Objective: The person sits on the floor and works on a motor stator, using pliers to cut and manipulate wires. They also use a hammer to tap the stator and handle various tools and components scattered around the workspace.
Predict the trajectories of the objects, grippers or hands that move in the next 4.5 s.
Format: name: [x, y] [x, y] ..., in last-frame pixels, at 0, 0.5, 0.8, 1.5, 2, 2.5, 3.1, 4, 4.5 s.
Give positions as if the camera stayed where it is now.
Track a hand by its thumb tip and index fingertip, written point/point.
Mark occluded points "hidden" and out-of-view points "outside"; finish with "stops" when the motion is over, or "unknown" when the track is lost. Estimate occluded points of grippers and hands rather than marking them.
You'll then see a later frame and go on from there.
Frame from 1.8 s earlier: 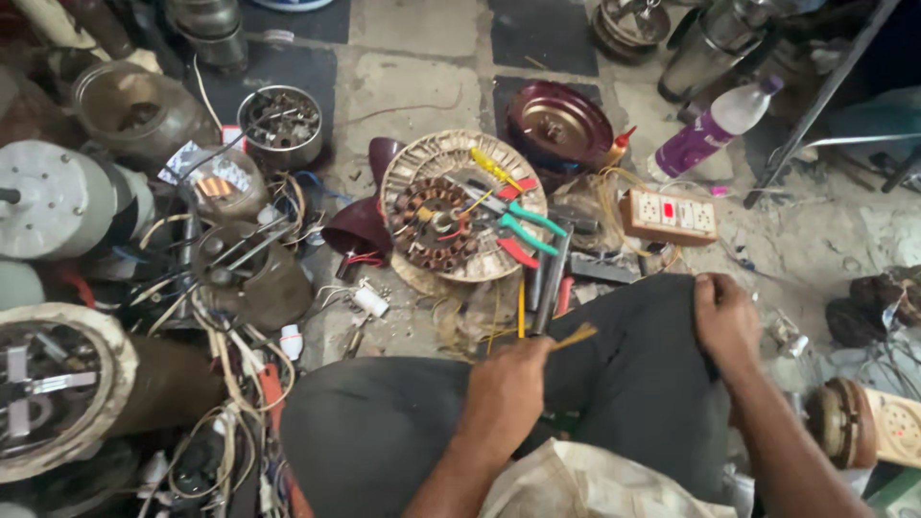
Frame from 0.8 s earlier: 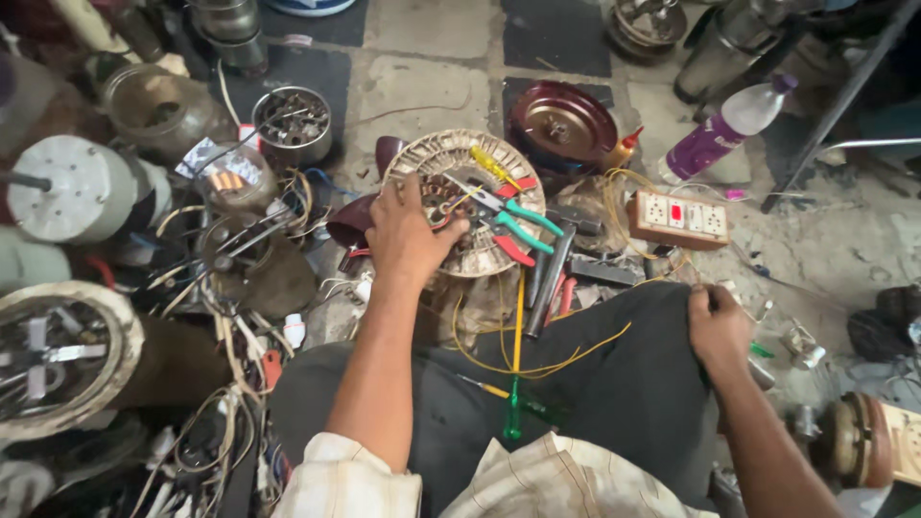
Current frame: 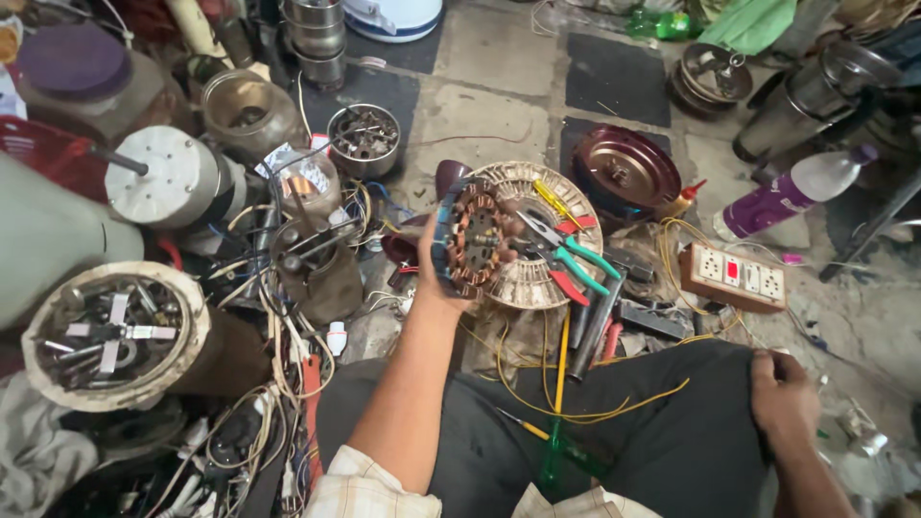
left hand: [448, 202]/[491, 194] [440, 191]/[499, 183] [447, 202]/[489, 190] [439, 208]/[475, 191] [439, 204]/[470, 194] [419, 204]/[459, 186] [422, 206]/[460, 186] [435, 213]/[448, 186] [441, 216]/[449, 189]
right hand: [762, 353]/[770, 356] [760, 353]/[765, 353] [762, 353]/[769, 356] [763, 353]/[768, 356] [761, 353]/[767, 357] [761, 352]/[767, 357] [762, 352]/[769, 357] [761, 352]/[769, 356] [672, 290]/[680, 273]

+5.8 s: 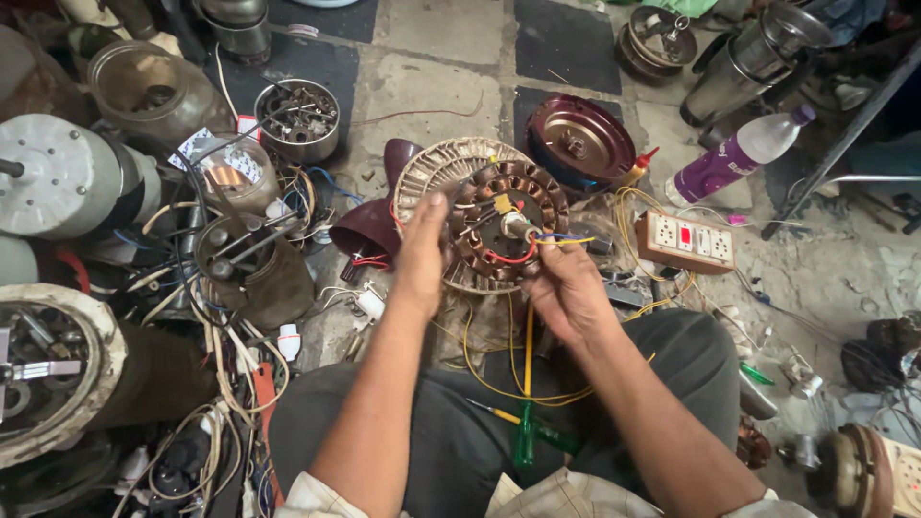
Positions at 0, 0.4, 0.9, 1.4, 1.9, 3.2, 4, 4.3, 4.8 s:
motor stator with copper coils: [507, 220] [496, 221] [492, 219] [404, 202] [403, 199] [400, 239] [427, 240] [482, 246] [494, 243]
green-handled long-nose pliers: [515, 231] [515, 231] [515, 231] [515, 231] [524, 219] [539, 259] [573, 215] [535, 203] [560, 198]
left hand: [437, 197]/[454, 183] [435, 200]/[458, 189] [437, 193]/[462, 190] [337, 184]/[368, 176] [333, 183]/[368, 177] [401, 202]/[439, 214] [429, 189]/[459, 220] [449, 201]/[485, 224] [472, 228]/[465, 195]
right hand: [546, 236]/[524, 230] [527, 242]/[516, 224] [526, 238]/[513, 231] [523, 275]/[529, 239] [534, 232]/[545, 198] [559, 290]/[556, 264] [572, 251]/[567, 222] [521, 241]/[527, 210] [529, 235]/[548, 203]

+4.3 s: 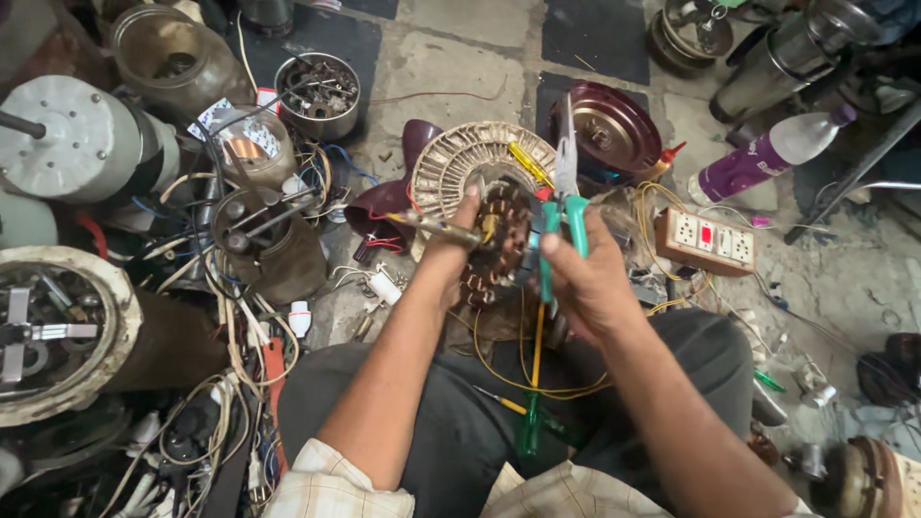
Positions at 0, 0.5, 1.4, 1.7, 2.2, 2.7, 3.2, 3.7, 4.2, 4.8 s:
motor stator with copper coils: [499, 239] [514, 237] [410, 217] [414, 219] [434, 231] [432, 235] [430, 231] [433, 238] [442, 233] [432, 235]
green-handled long-nose pliers: [564, 201] [590, 197] [721, 176] [807, 109] [672, 226] [545, 224] [589, 237] [549, 229] [583, 258] [584, 263]
left hand: [468, 191]/[504, 216] [492, 221]/[486, 186] [373, 177]/[436, 165] [379, 178]/[428, 164] [386, 194]/[470, 178] [398, 197]/[462, 180] [401, 193]/[454, 174] [408, 194]/[456, 174] [407, 199]/[448, 173] [409, 190]/[468, 182]
right hand: [544, 238]/[550, 205] [551, 231]/[572, 199] [835, 253]/[792, 193] [894, 174]/[838, 153] [750, 199]/[673, 200] [586, 188]/[555, 197] [610, 217]/[576, 214] [571, 193]/[551, 201] [583, 234]/[562, 224] [627, 249]/[596, 233]

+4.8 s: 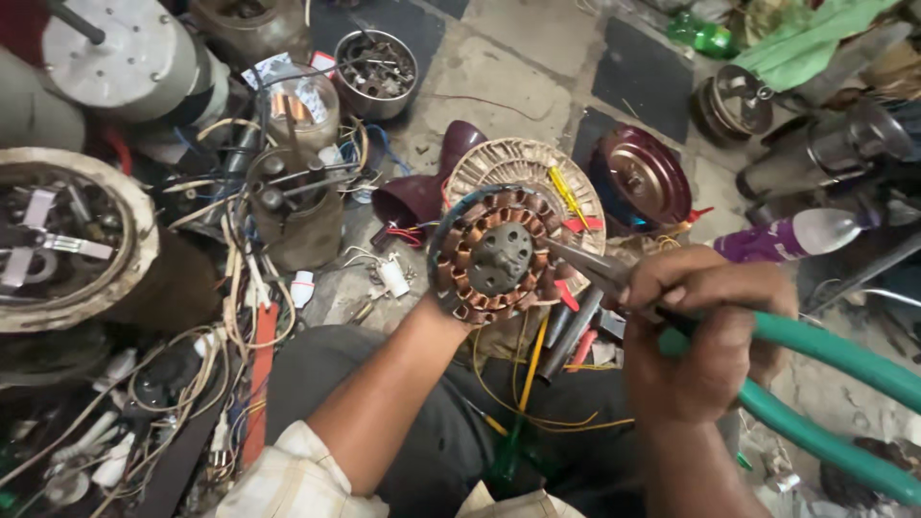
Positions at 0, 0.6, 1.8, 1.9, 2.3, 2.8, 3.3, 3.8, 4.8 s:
motor stator with copper coils: [495, 253] [511, 225] [550, 244] [550, 243] [552, 246] [553, 247] [555, 247] [544, 258] [541, 263]
green-handled long-nose pliers: [705, 331] [692, 327] [602, 254] [581, 247] [583, 234] [596, 242] [585, 245] [589, 252] [595, 263]
left hand: [484, 204]/[546, 212] [490, 188]/[473, 171] [548, 250]/[567, 202] [549, 250]/[569, 202] [550, 254]/[565, 195] [554, 264]/[575, 209] [552, 262]/[566, 207] [537, 290]/[534, 202] [535, 233]/[538, 216]
right hand: [728, 326]/[685, 300] [675, 299]/[650, 302] [572, 262]/[575, 238] [561, 263]/[570, 240] [559, 251]/[568, 247] [563, 254]/[566, 256] [560, 259]/[565, 251] [559, 261]/[560, 256] [556, 275]/[558, 252]

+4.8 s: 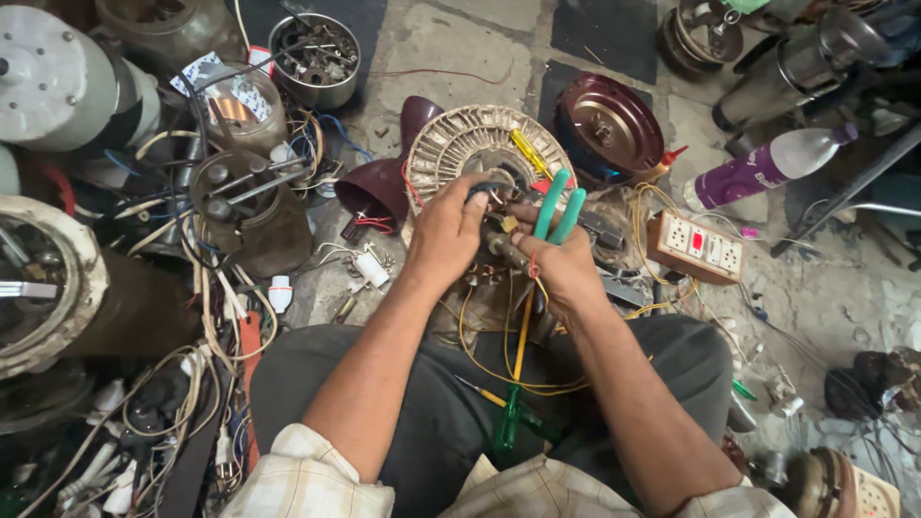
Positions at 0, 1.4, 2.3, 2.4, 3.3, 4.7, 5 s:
motor stator with copper coils: [497, 224] [487, 243] [499, 244] [499, 243] [498, 244] [474, 239] [477, 241]
green-handled long-nose pliers: [553, 213] [504, 208] [540, 400] [533, 410] [650, 349] [548, 378] [529, 332]
left hand: [484, 195]/[485, 176] [474, 231]/[482, 197] [480, 224]/[487, 204] [475, 222]/[486, 202] [480, 235]/[506, 213] [445, 224]/[467, 202] [451, 225]/[471, 205]
right hand: [516, 233]/[514, 209] [505, 235]/[522, 199] [578, 449]/[551, 397] [583, 462]/[549, 416] [717, 314]/[706, 295] [544, 379]/[542, 370] [541, 381]/[531, 336]

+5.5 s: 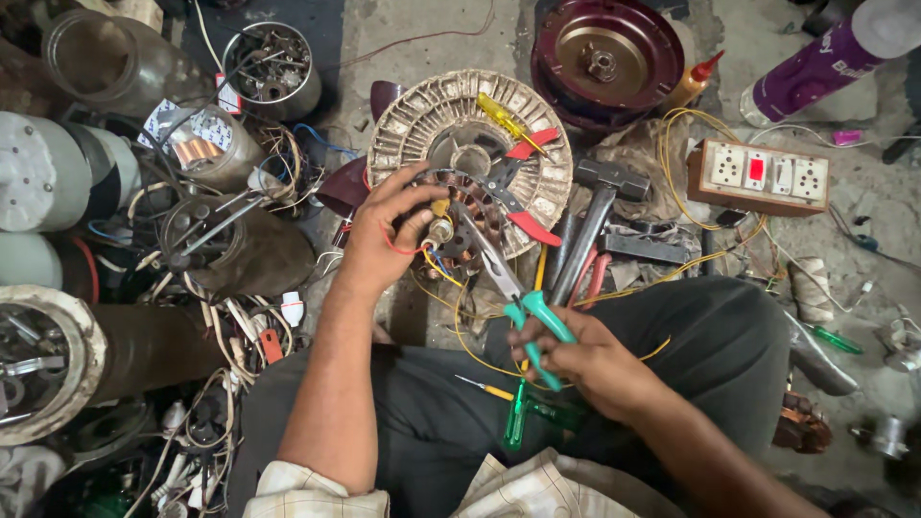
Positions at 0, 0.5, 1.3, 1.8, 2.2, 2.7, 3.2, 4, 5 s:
green-handled long-nose pliers: [520, 299] [511, 310] [493, 317] [490, 313] [498, 306] [490, 316] [492, 302] [495, 294] [492, 292]
left hand: [429, 217]/[442, 193] [431, 218]/[442, 191] [432, 220]/[446, 193] [432, 210]/[442, 183] [433, 212]/[443, 188] [431, 223]/[448, 190] [429, 221]/[436, 189] [433, 219]/[433, 186] [431, 207]/[419, 185]
right hand: [546, 358]/[524, 339] [553, 370]/[522, 350] [525, 380]/[498, 351] [512, 379]/[486, 348] [532, 365]/[489, 337] [494, 372]/[484, 345] [493, 358]/[491, 334] [505, 348]/[506, 320] [493, 351]/[489, 326]

